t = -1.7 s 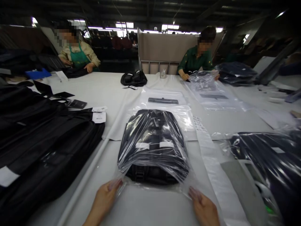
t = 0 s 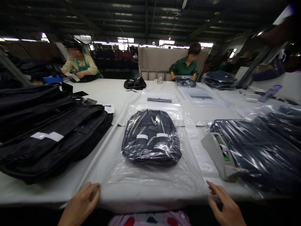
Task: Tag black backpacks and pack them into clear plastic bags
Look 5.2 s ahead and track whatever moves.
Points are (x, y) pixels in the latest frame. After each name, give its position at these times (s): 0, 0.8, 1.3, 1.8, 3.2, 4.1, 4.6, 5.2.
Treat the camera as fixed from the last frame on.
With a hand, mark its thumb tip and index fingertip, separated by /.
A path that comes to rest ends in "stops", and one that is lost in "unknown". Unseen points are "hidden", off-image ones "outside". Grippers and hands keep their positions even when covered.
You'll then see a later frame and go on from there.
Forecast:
clear plastic bag: (151, 151) (151, 143) stops
left hand: (97, 189)/(98, 187) (141, 165)/(147, 159) (138, 166)/(146, 164) (138, 169)/(143, 169) (146, 193)/(148, 165) (148, 185)/(147, 174) (146, 188)/(147, 171) (144, 185)/(147, 170)
right hand: (208, 193)/(207, 181) (165, 162)/(162, 163) (167, 163)/(164, 164) (166, 162)/(164, 163) (171, 169)/(169, 170) (172, 172)/(169, 173) (175, 171)/(167, 165) (185, 178)/(176, 171)

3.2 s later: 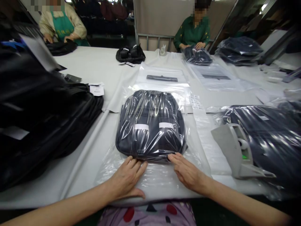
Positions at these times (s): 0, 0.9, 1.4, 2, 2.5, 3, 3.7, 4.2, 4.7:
black backpack: (151, 126) (152, 128) (153, 129) (152, 128) (152, 130) (153, 130) (152, 133) stops
left hand: (146, 199)/(148, 164) (148, 187)/(147, 174) (145, 190)/(146, 170) (143, 187)/(146, 169) (138, 176)/(139, 177) (142, 181)/(142, 168) (132, 175)/(138, 172) (132, 174)/(137, 173) (131, 152)/(135, 154)
right hand: (177, 171)/(174, 172) (177, 174)/(174, 175) (181, 170)/(171, 164) (197, 189)/(185, 180) (179, 192)/(174, 180) (175, 186)/(175, 178) (184, 173)/(175, 171) (181, 171)/(174, 169) (176, 157)/(173, 159)

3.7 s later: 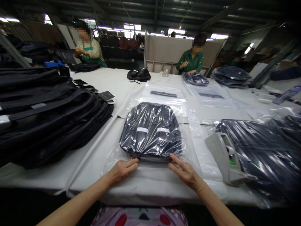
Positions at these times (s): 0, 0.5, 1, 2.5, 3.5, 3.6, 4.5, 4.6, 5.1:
black backpack: (151, 132) (152, 133) (150, 133) (148, 129) (148, 129) (148, 128) (146, 125) (146, 127) (146, 128)
clear plastic bag: (151, 138) (151, 138) (150, 134) (148, 129) (149, 130) (149, 129) (146, 127) stops
left hand: (132, 167)/(137, 167) (132, 166)/(137, 166) (134, 146)/(136, 150) (140, 144)/(154, 140) (138, 143)/(155, 141) (139, 143)/(154, 141) (130, 132)/(135, 125) (119, 146)/(122, 127) (110, 138)/(114, 140)
right hand: (176, 169)/(168, 166) (174, 168)/(168, 166) (170, 154)/(167, 157) (164, 143)/(167, 150) (200, 136)/(200, 141) (198, 131)/(196, 131) (143, 140)/(144, 143) stops

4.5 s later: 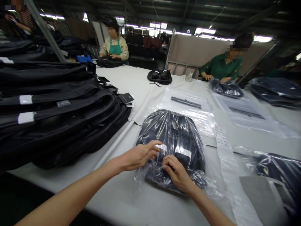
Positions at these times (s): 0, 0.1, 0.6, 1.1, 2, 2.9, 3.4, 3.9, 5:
black backpack: (172, 149) (170, 150) (169, 150) (170, 149) (166, 146) hidden hidden (167, 145) (166, 148)
clear plastic bag: (172, 151) (170, 152) (169, 151) (169, 149) (166, 147) hidden hidden (167, 145) (166, 149)
left hand: (153, 156)/(158, 146) (138, 173)/(144, 148) (126, 153)/(130, 156) (124, 157)/(122, 155) (173, 193)/(186, 176) unknown
right hand: (165, 165)/(165, 170) (165, 166)/(165, 170) (164, 165)/(165, 170) (161, 161)/(163, 165) (205, 149)/(202, 147) outside outside outside (183, 169)/(184, 167)

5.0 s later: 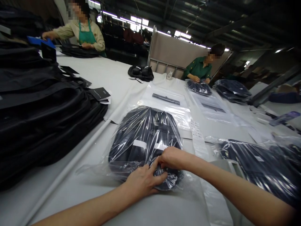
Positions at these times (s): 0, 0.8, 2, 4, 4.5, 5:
left hand: (155, 192)/(166, 174) (160, 191)/(165, 175) (113, 185)/(120, 169) unknown
right hand: (163, 166)/(163, 164) (165, 152)/(163, 158) (136, 178)/(130, 166) outside outside (222, 208)/(218, 199)

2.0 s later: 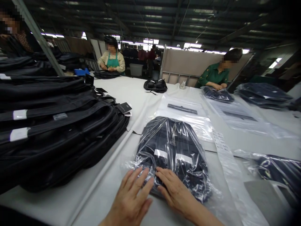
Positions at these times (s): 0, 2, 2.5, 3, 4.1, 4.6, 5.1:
right hand: (162, 188)/(155, 175) outside outside outside (147, 154)/(153, 148) (146, 164)/(146, 165) unknown

